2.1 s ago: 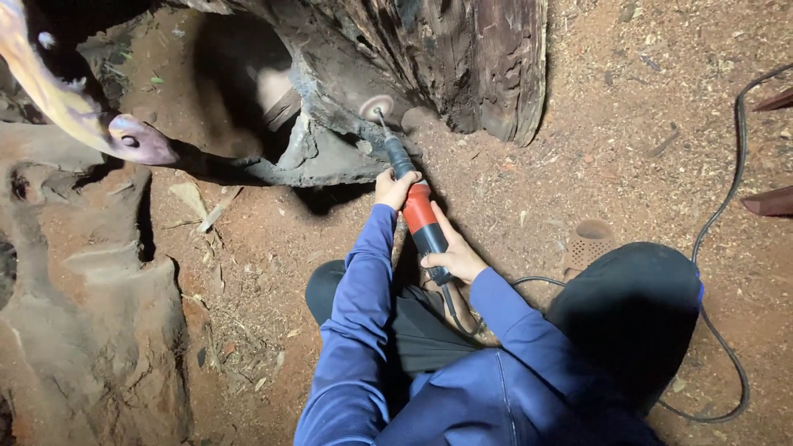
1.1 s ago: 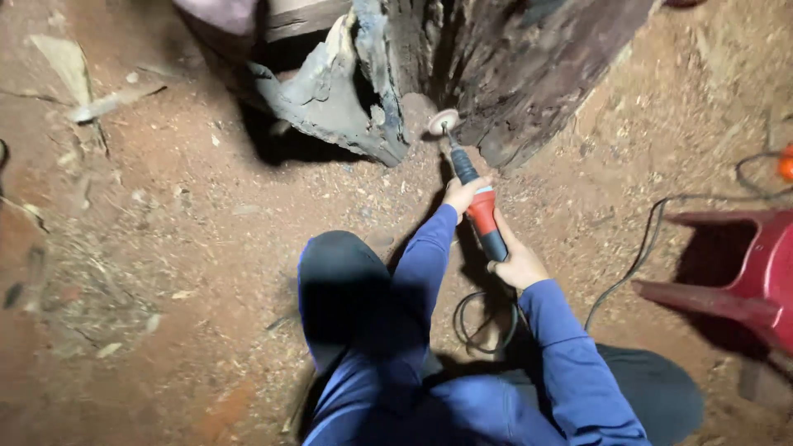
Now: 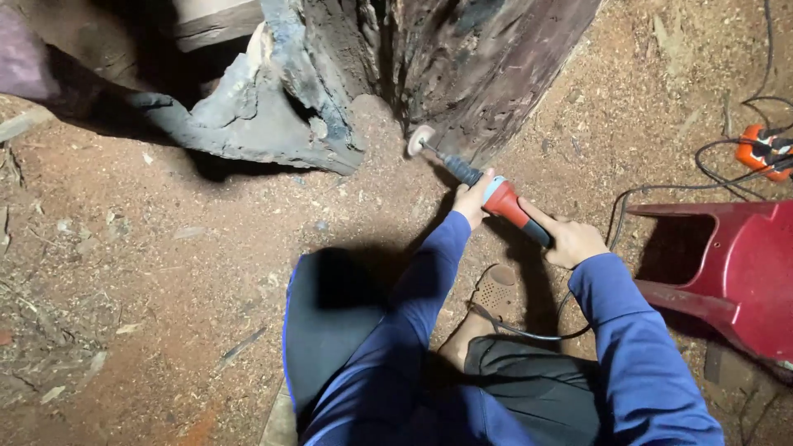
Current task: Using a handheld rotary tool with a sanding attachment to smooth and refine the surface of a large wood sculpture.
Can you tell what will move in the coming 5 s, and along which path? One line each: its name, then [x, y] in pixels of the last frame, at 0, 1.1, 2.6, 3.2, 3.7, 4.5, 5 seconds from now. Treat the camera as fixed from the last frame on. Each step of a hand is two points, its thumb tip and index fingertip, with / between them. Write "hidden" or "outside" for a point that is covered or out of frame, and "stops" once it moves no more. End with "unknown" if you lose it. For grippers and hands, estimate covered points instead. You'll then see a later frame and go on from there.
red and black rotary sander: [494, 193] [527, 185] [547, 194] [557, 188] [569, 190] [577, 134] [548, 152]
left hand: [493, 168]/[479, 183] [536, 157]/[522, 167] [556, 168]/[538, 179] [570, 163]/[551, 170] [584, 165]/[562, 170] [562, 101]/[562, 110] [533, 119]/[535, 125]
right hand: [547, 253]/[526, 204] [567, 258]/[560, 201] [585, 271]/[579, 214] [589, 269]/[588, 208] [599, 268]/[602, 209] [648, 201]/[639, 142] [621, 219]/[604, 167]

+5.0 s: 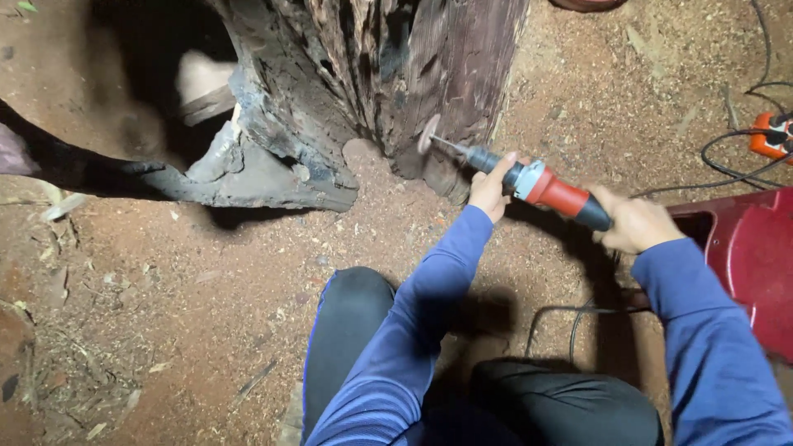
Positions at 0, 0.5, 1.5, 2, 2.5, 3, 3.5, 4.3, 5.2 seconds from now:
red and black rotary sander: [532, 182] [522, 223] [488, 214] [527, 198] [499, 203] [530, 176] [519, 169] [471, 210] [516, 208]
left hand: [511, 155]/[516, 160] [519, 192]/[500, 209] [480, 175]/[473, 189] [519, 165]/[515, 168] [489, 168]/[486, 182] [516, 137]/[517, 146] [495, 145]/[501, 148] [479, 174]/[475, 189] [506, 175]/[502, 182]
right hand: [612, 238]/[587, 190] [585, 279]/[582, 242] [537, 278]/[525, 222] [575, 268]/[565, 209] [555, 269]/[540, 211] [577, 254]/[575, 184] [593, 238]/[567, 173] [486, 277]/[492, 224] [559, 274]/[555, 217]

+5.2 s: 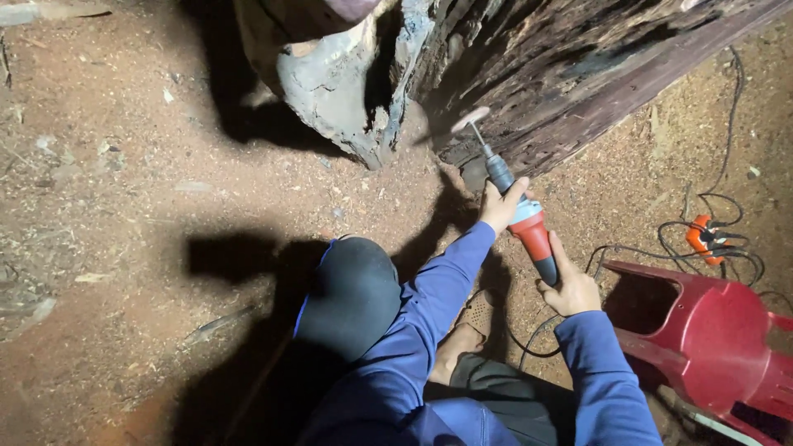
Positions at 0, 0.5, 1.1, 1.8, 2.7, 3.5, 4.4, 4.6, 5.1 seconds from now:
red and black rotary sander: [523, 213] [474, 199] [473, 190] [471, 177] [500, 138] [607, 264] [618, 268] [583, 263] [497, 163]
left hand: [536, 180]/[517, 184] [491, 167]/[464, 174] [493, 184]/[464, 187] [495, 167]/[468, 169] [522, 104]/[474, 110] [436, 28]/[447, 35] [434, 16]/[448, 34] [444, 100]/[467, 124] [532, 153]/[476, 150]
right hand: [538, 285]/[552, 234] [482, 270]/[499, 220] [470, 253]/[491, 207] [476, 246]/[495, 197] [502, 232]/[524, 167] [553, 335]/[537, 298] [564, 331]/[561, 293] [530, 326]/[536, 300] [521, 245]/[531, 179]

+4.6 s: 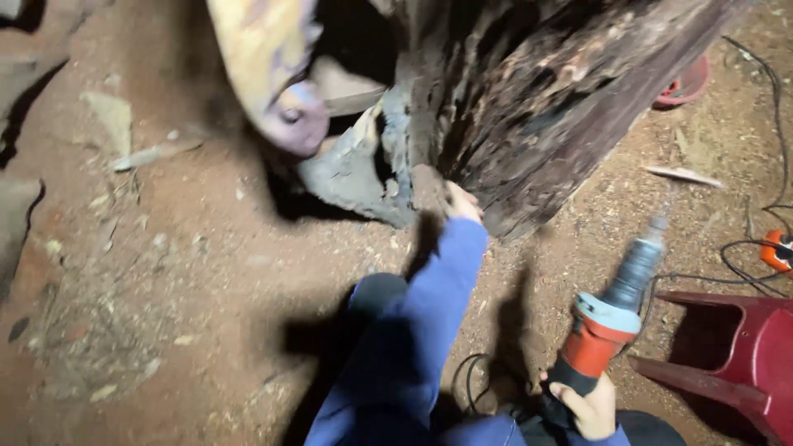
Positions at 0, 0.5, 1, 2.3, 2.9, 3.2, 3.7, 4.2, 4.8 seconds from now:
red and black rotary sander: [605, 320] [494, 231] [504, 213] [499, 208] [487, 202] [488, 197] [480, 202] [483, 208] [464, 212]
left hand: [448, 179]/[473, 195] [524, 220]/[482, 218] [522, 199]/[490, 207] [523, 191]/[499, 196] [499, 176]/[468, 189] [498, 170]/[463, 187] [494, 173]/[474, 186] [492, 179]/[464, 193] [471, 186]/[442, 197]
right hand: [558, 390]/[561, 362] [524, 308]/[523, 245] [533, 291]/[520, 235] [513, 296]/[525, 223] [520, 279]/[528, 228] [520, 268]/[528, 220] [509, 277]/[512, 226] [507, 274]/[509, 227] [493, 280]/[492, 233]

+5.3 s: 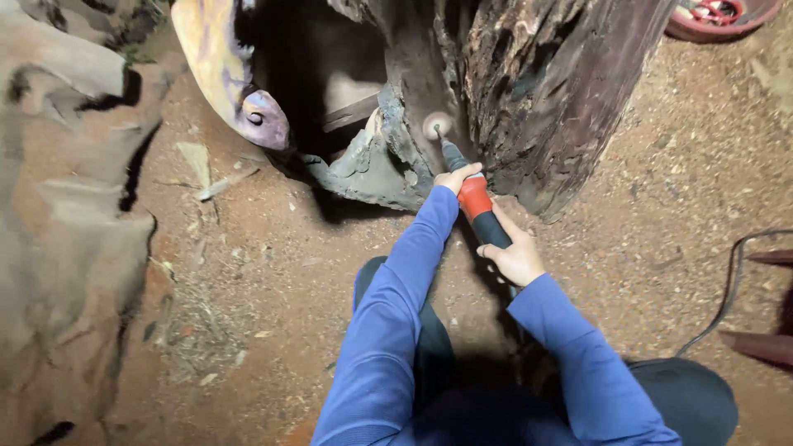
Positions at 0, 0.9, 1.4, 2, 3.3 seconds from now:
red and black rotary sander: [470, 188] [449, 214] [452, 224] [442, 225] [442, 221]
left hand: [489, 168]/[463, 179] [459, 207]/[426, 207] [471, 237]/[446, 228] [460, 239]/[439, 231] [460, 248]/[442, 238]
right hand: [479, 249]/[492, 206] [443, 286]/[472, 236] [449, 286]/[476, 244] [440, 296]/[466, 248] [437, 298]/[462, 244]

